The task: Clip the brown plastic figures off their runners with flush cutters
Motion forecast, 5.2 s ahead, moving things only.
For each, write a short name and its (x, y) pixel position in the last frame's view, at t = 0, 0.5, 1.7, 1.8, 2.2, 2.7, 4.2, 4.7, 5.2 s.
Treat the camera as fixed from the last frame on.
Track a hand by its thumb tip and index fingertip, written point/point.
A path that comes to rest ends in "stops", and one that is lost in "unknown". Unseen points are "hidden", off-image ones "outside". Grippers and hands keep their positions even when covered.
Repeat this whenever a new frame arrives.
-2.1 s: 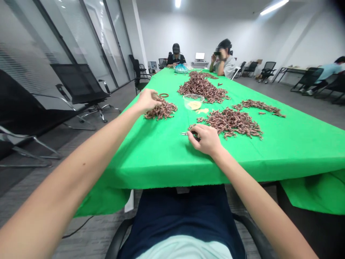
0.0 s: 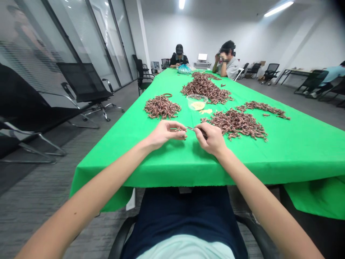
right hand: (196, 131)/(196, 133) (194, 137)/(194, 133) (193, 136)/(197, 143) (194, 135)/(199, 144) (194, 133)/(197, 142) (195, 135)/(195, 133) (196, 133)/(196, 136) (195, 134)/(195, 135) (194, 135)/(194, 134)

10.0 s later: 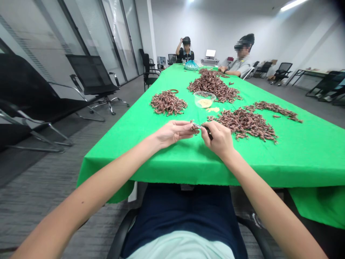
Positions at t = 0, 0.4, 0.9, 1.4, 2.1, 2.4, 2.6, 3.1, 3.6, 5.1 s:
black-handled flush cutters: (203, 129) (202, 127) (203, 127) (203, 127) (202, 127) (204, 124) (205, 124) (206, 122) (211, 101) (204, 118)
brown plastic deer figure: (194, 127) (193, 120) (193, 120) (194, 121) (193, 120) (188, 117) (182, 117) hidden hidden hidden
left hand: (194, 127)/(197, 126) (197, 126)/(196, 120) (197, 126)/(196, 120) (197, 125)/(197, 122) (197, 125)/(196, 121) (193, 121)/(191, 117) (186, 118)/(186, 117) (178, 109)/(175, 109) (172, 94)/(171, 95) (198, 120)/(195, 117)
right hand: (201, 130)/(202, 130) (203, 128)/(202, 129) (206, 126)/(202, 130) (205, 127)/(202, 131) (204, 127)/(203, 135) (208, 124)/(206, 133) (208, 124)/(206, 132) (208, 121)/(210, 131) (211, 101)/(212, 106) (203, 119)/(203, 117)

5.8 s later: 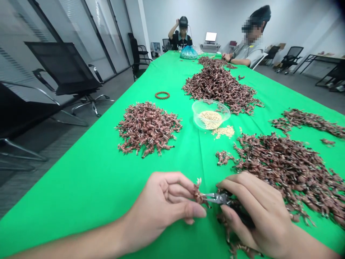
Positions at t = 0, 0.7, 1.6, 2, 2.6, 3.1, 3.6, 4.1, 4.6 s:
black-handled flush cutters: (225, 200) (224, 214) (226, 212) (226, 202) (224, 204) (226, 208) (228, 209) (224, 210) (228, 210)
brown plastic deer figure: (199, 196) (199, 209) (204, 209) (199, 202) (201, 206) (202, 208) (203, 207) (200, 205) (200, 206)
left hand: (208, 216)/(196, 197) (212, 231)/(196, 209) (209, 218)/(217, 223) (208, 209)/(213, 219) (212, 220)/(217, 234) (209, 236)/(209, 221) (208, 236)/(209, 227) (209, 222)/(207, 229) (213, 221)/(214, 228)
right hand: (224, 205)/(220, 190) (224, 223)/(219, 200) (228, 217)/(222, 202) (230, 206)/(220, 200) (229, 207)/(223, 199) (233, 204)/(228, 200) (232, 206)/(227, 200) (225, 207)/(234, 226) (229, 211)/(229, 201)

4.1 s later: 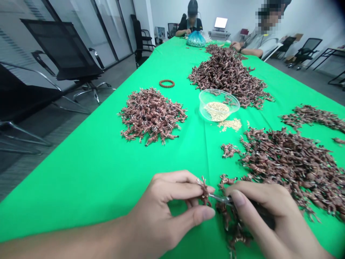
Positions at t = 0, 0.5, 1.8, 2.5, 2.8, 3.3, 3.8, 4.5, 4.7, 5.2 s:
black-handled flush cutters: (231, 201) (236, 201) (237, 208) (235, 207) (231, 209) (236, 203) (237, 212) (236, 213) (236, 213) (231, 208)
brown plastic deer figure: (205, 195) (206, 195) (208, 200) stops
left hand: (215, 212)/(212, 219) (222, 211)/(221, 218) (223, 218)/(221, 237) (219, 223)/(210, 240) (213, 219)/(208, 234) (215, 221)/(220, 218) (219, 227)/(222, 224) (226, 230)/(212, 244) (223, 229)/(212, 243) (219, 227)/(220, 225)
right hand: (232, 198)/(241, 217) (237, 203)/(237, 193) (235, 210)/(237, 202) (238, 207)/(235, 202) (233, 204)/(241, 227) (241, 204)/(236, 195) (239, 214)/(239, 203) (237, 216)/(237, 210) (238, 217)/(239, 212) (234, 203)/(232, 208)

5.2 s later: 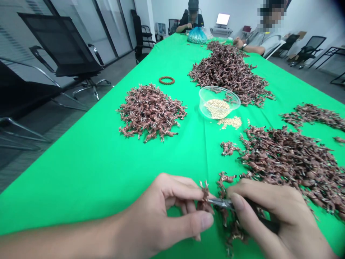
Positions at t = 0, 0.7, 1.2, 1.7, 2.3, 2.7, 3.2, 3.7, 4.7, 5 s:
black-handled flush cutters: (230, 205) (232, 201) (233, 203) (234, 203) (234, 205) (235, 213) (235, 220) (239, 216) (233, 222) (232, 222)
brown plastic deer figure: (205, 199) (204, 196) (201, 195) (202, 194) (204, 198) (207, 203) (209, 210) (212, 211) (196, 207) (197, 205)
left hand: (216, 224)/(218, 222) (216, 221)/(213, 215) (212, 214)/(215, 201) (213, 207)/(215, 200) (216, 211)/(215, 212) (217, 216)/(215, 217) (220, 228)/(213, 242) (221, 225)/(224, 232) (219, 224)/(201, 208) (217, 218)/(203, 204)
right hand: (232, 200)/(230, 205) (235, 195)/(233, 203) (238, 199)/(236, 205) (239, 206)/(234, 193) (237, 203)/(234, 197) (235, 212)/(232, 201) (235, 216)/(233, 206) (242, 216)/(239, 206) (229, 218)/(229, 208) (233, 221)/(230, 208)

